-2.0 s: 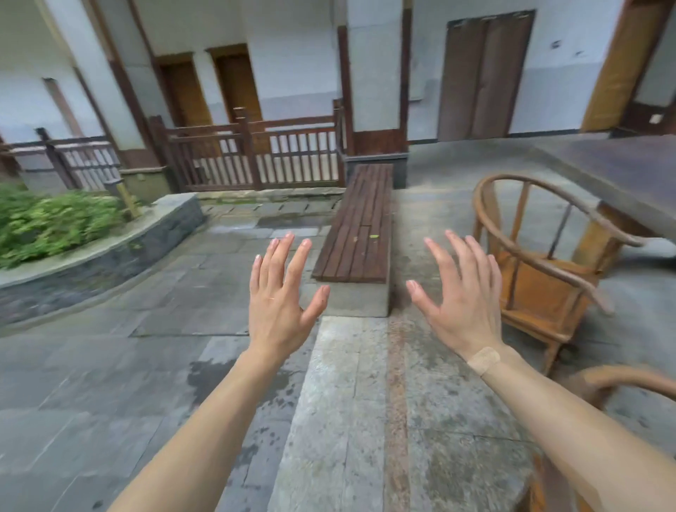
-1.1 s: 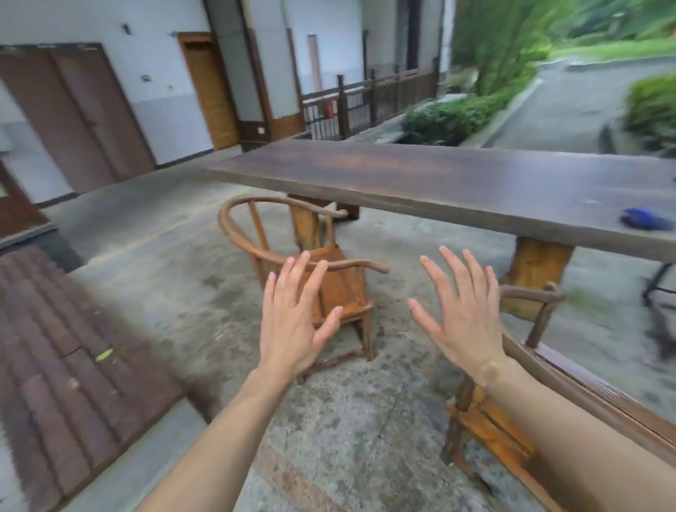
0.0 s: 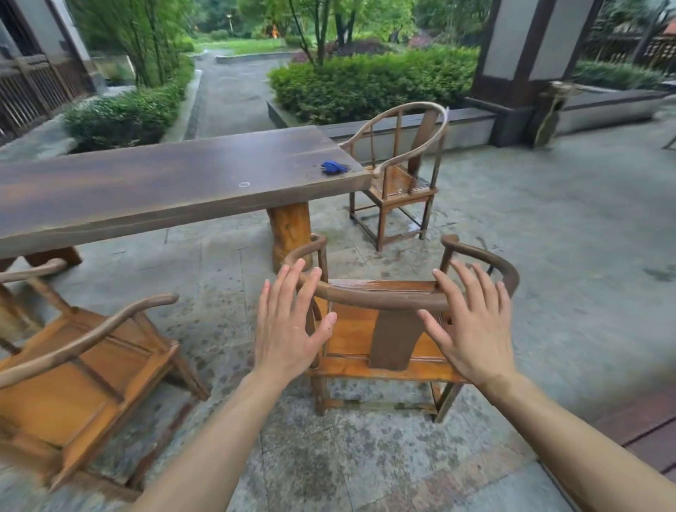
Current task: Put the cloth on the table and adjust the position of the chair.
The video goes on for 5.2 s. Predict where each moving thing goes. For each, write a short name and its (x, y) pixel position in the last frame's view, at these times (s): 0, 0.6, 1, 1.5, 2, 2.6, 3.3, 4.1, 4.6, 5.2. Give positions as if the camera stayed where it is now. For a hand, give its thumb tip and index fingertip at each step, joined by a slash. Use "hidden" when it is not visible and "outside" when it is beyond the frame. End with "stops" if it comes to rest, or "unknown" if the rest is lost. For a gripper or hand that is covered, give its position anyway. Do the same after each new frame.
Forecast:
wooden round-back armchair: (391, 333) (391, 333) (391, 333) (389, 340) (387, 339) (390, 333) (367, 309) (358, 298) stops
left hand: (330, 311)/(315, 268) (380, 360)/(372, 331) (361, 382)/(356, 353) (343, 378)/(347, 353) (344, 376)/(345, 355) (355, 369)/(350, 351) (339, 349)/(334, 332) (332, 337)/(327, 321) (353, 341)/(338, 322) (363, 324)/(346, 299)
right hand: (427, 308)/(442, 274) (448, 359)/(451, 336) (420, 387)/(425, 363) (417, 381)/(418, 355) (417, 378)/(419, 355) (419, 365)/(421, 343) (396, 331)/(394, 310) (386, 321)/(388, 301) (387, 330)/(395, 303) (405, 313)/(406, 283)

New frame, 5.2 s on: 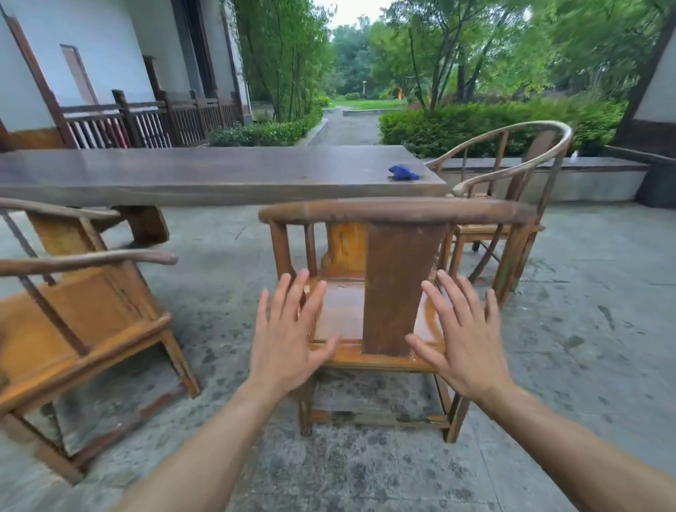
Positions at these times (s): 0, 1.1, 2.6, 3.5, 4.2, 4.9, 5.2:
left hand: (332, 326)/(314, 275) outside outside outside outside outside outside
right hand: (410, 326)/(426, 275) outside outside outside outside outside outside

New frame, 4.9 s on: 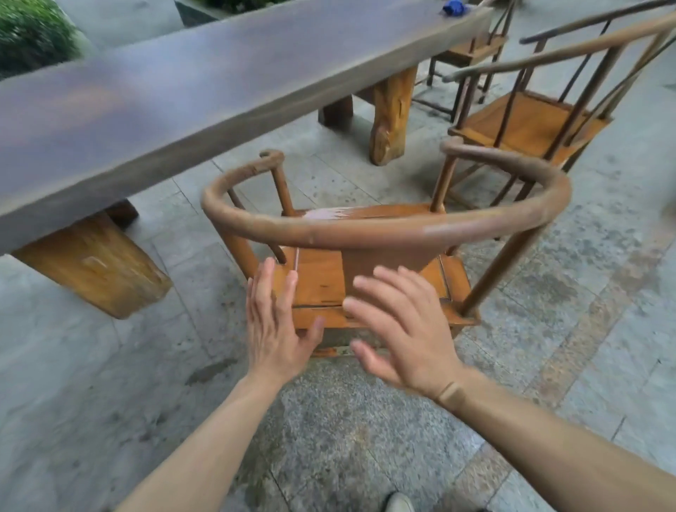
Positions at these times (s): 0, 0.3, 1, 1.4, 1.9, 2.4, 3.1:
wooden round-back armchair: (364, 264) (364, 264) (364, 264) (373, 273) (389, 252) (394, 244) (392, 223)
left hand: (320, 309)/(292, 267) (332, 337)/(324, 307) (344, 325)/(334, 300) (346, 327)/(332, 304) (377, 305)/(355, 290) (389, 290)/(366, 279) (406, 271)/(381, 263)
right hand: (353, 335)/(350, 295) (404, 341)/(406, 319) (409, 313)/(415, 297) (412, 312)/(415, 301) (436, 278)/(433, 268) (444, 259)/(439, 251) (449, 237)/(442, 229)

